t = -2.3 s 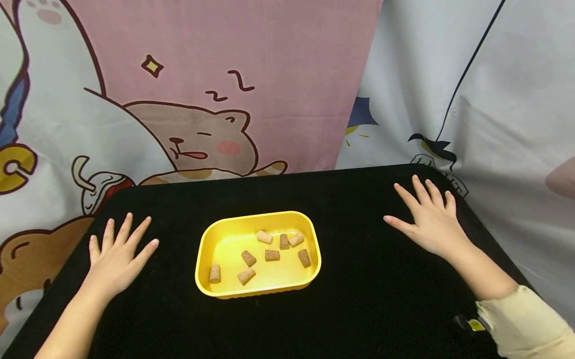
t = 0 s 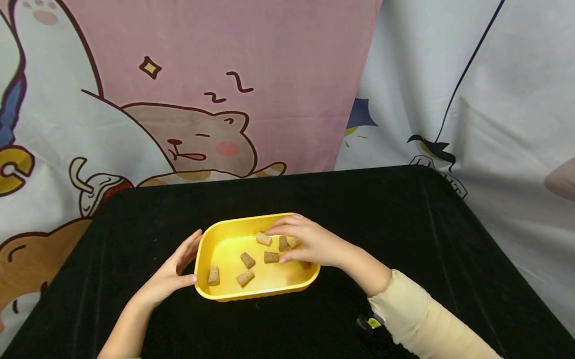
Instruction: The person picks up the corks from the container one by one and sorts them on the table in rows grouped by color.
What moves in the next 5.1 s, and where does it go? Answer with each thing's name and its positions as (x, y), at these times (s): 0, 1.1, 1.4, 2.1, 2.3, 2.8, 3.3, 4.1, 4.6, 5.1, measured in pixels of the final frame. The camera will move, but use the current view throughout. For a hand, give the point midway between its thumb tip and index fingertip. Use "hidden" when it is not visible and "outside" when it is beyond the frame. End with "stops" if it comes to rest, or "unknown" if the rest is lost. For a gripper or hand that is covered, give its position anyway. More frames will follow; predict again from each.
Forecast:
brown cork: (271, 257) (271, 257) (271, 257) (270, 257) (269, 255) (270, 245) (286, 233) (323, 220) (330, 224) (330, 229)
right hand: (279, 250) (274, 258) (275, 261) (273, 260) (272, 257) (274, 248) (290, 236) (329, 222) (336, 225) (336, 230)

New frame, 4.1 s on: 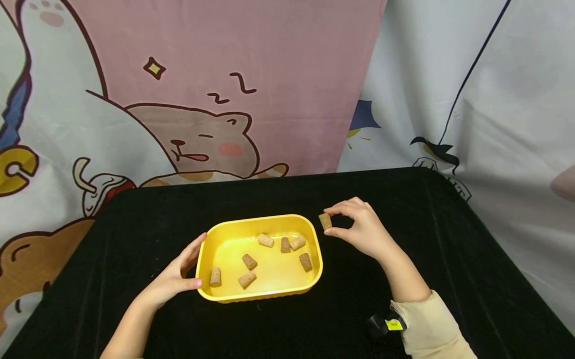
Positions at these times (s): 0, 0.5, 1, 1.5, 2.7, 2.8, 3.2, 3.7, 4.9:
brown cork: (325, 221) (333, 225) (333, 230) (332, 231) hidden hidden (333, 232) stops
right hand: (331, 223) (339, 227) (338, 232) (338, 232) (299, 228) (291, 233) (269, 245) (257, 257) (252, 261)

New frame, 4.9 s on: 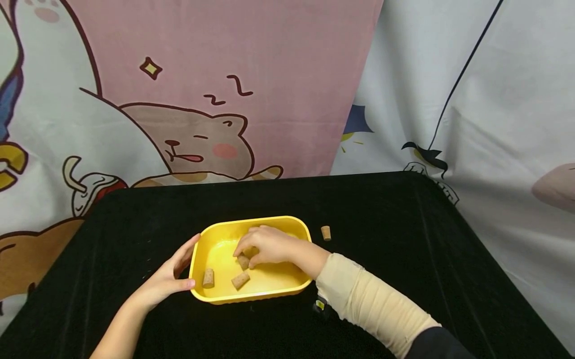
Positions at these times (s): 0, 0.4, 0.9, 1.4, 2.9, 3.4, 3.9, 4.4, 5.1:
brown cork: (243, 261) (247, 252) (256, 242) (269, 238) (337, 226) (340, 228) stops
right hand: (246, 262) (251, 253) (260, 245) (275, 241) (341, 228) (344, 231) (347, 233) stops

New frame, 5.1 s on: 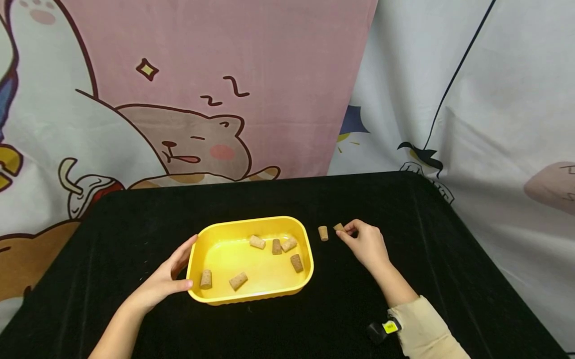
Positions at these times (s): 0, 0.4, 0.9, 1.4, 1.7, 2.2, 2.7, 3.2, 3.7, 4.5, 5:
right hand: (348, 233) (346, 234) (344, 234) (343, 234) (345, 230) (316, 231) (286, 241) (281, 245) (279, 247) (275, 250) (275, 250)

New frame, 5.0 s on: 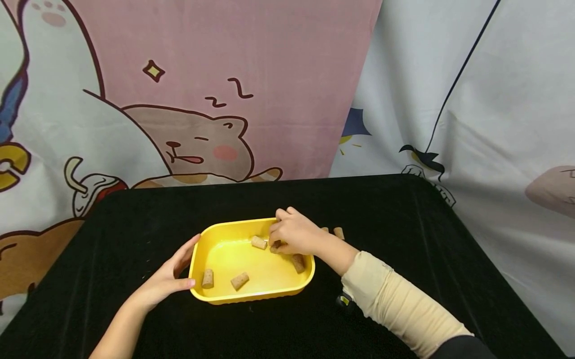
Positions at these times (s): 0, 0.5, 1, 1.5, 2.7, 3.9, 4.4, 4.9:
brown cork: (276, 246) (273, 243) (277, 233) (289, 226) (338, 218) (352, 224) (354, 229) (353, 231)
right hand: (277, 251) (276, 247) (281, 236) (294, 228) (346, 221) (360, 224) (361, 227) (361, 229)

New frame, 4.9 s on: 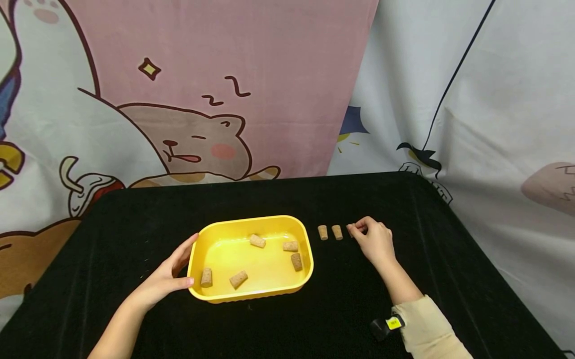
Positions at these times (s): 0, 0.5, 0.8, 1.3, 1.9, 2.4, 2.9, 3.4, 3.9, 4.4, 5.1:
brown cork: (296, 261) (296, 261) (296, 261) (296, 261) (296, 261) (296, 261) (296, 261) (293, 261) (293, 260) (289, 258) (298, 243)
right hand: (359, 227) (358, 228) (358, 228) (357, 221) (327, 224) (304, 251) (298, 258) (303, 264) (302, 261) (294, 259) (304, 246)

